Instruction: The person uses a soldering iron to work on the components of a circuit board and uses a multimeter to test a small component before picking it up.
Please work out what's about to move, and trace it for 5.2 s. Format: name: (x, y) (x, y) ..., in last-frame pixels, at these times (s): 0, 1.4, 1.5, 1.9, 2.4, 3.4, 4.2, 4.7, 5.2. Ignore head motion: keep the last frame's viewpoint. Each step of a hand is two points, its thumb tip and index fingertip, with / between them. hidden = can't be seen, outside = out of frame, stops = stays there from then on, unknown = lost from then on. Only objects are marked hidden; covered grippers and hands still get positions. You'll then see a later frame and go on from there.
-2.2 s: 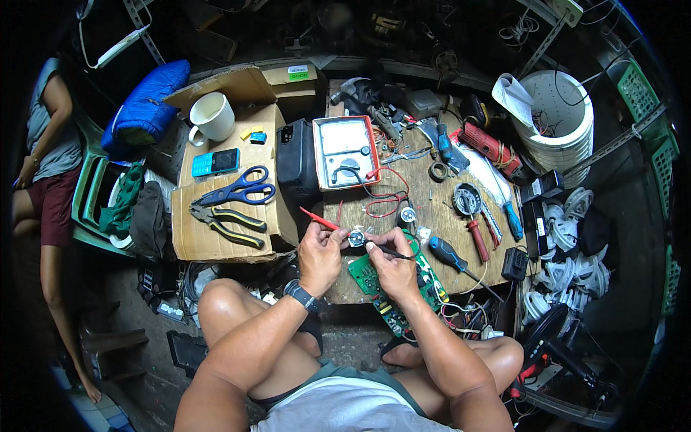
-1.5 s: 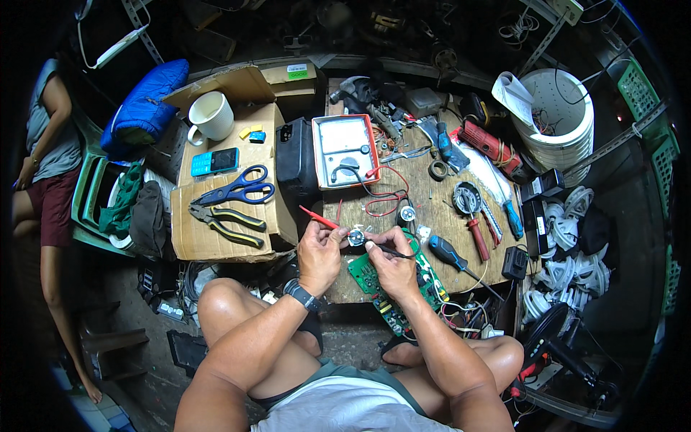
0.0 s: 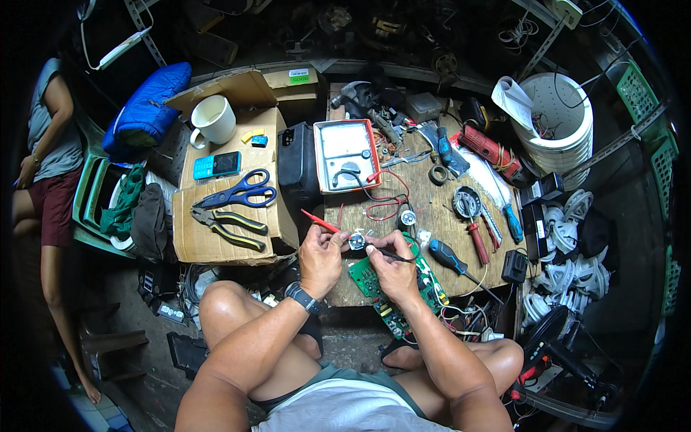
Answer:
red multimeter probe: (325, 225) (326, 224) (326, 224) (326, 223) (327, 224) (325, 218) (328, 177) (391, 206) (391, 206)
black multimeter probe: (391, 254) (390, 253) (390, 253) (391, 253) (389, 254) (391, 256) (430, 223) (463, 195) (470, 205)
black cylindrical capacitor: (356, 243) (356, 243) (356, 243) (356, 243) (356, 243) (356, 243) (356, 243) (356, 243) (351, 224)
left hand: (343, 230)/(335, 234) (344, 231)/(335, 234) (343, 231)/(336, 234) (344, 230)/(336, 233) (343, 231)/(335, 234) (344, 227)/(337, 230) (329, 196)/(332, 183) (346, 240)/(361, 202) (352, 233)/(355, 206)
right hand: (369, 248)/(376, 246) (370, 248)/(376, 246) (369, 248)/(376, 246) (370, 248)/(377, 246) (370, 248)/(377, 246) (368, 245)/(376, 244) (413, 224)/(412, 202) (455, 198)/(459, 179) (412, 219)/(400, 202)

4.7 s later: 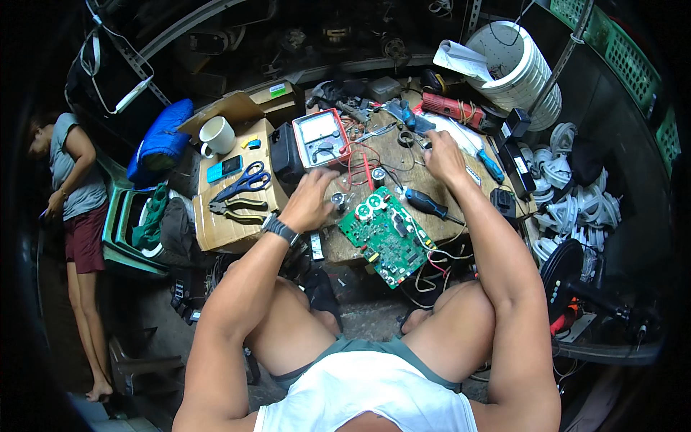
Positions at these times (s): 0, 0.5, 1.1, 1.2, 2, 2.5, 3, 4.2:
black cylindrical capacitor: (338, 201) (335, 188) (333, 186) (338, 196) (346, 188) (342, 179) hidden (356, 181)
black cylindrical capacitor: (378, 176) (383, 176) (364, 157) (364, 171) (373, 171) (368, 180) (367, 181) (373, 171)
left hand: (335, 204)/(339, 169) (341, 199)/(338, 176) (322, 182)/(345, 163) (330, 184)/(355, 171) (370, 188)/(366, 167) (360, 175)/(368, 170) (357, 174)/(368, 173) (383, 200)/(376, 157)
right hand: (426, 153)/(426, 136) (392, 180)/(378, 167) (384, 151)/(365, 149) (383, 165)/(365, 163) (382, 186)/(385, 165) (374, 199)/(376, 188) (375, 197)/(370, 189) (297, 351)/(299, 351)

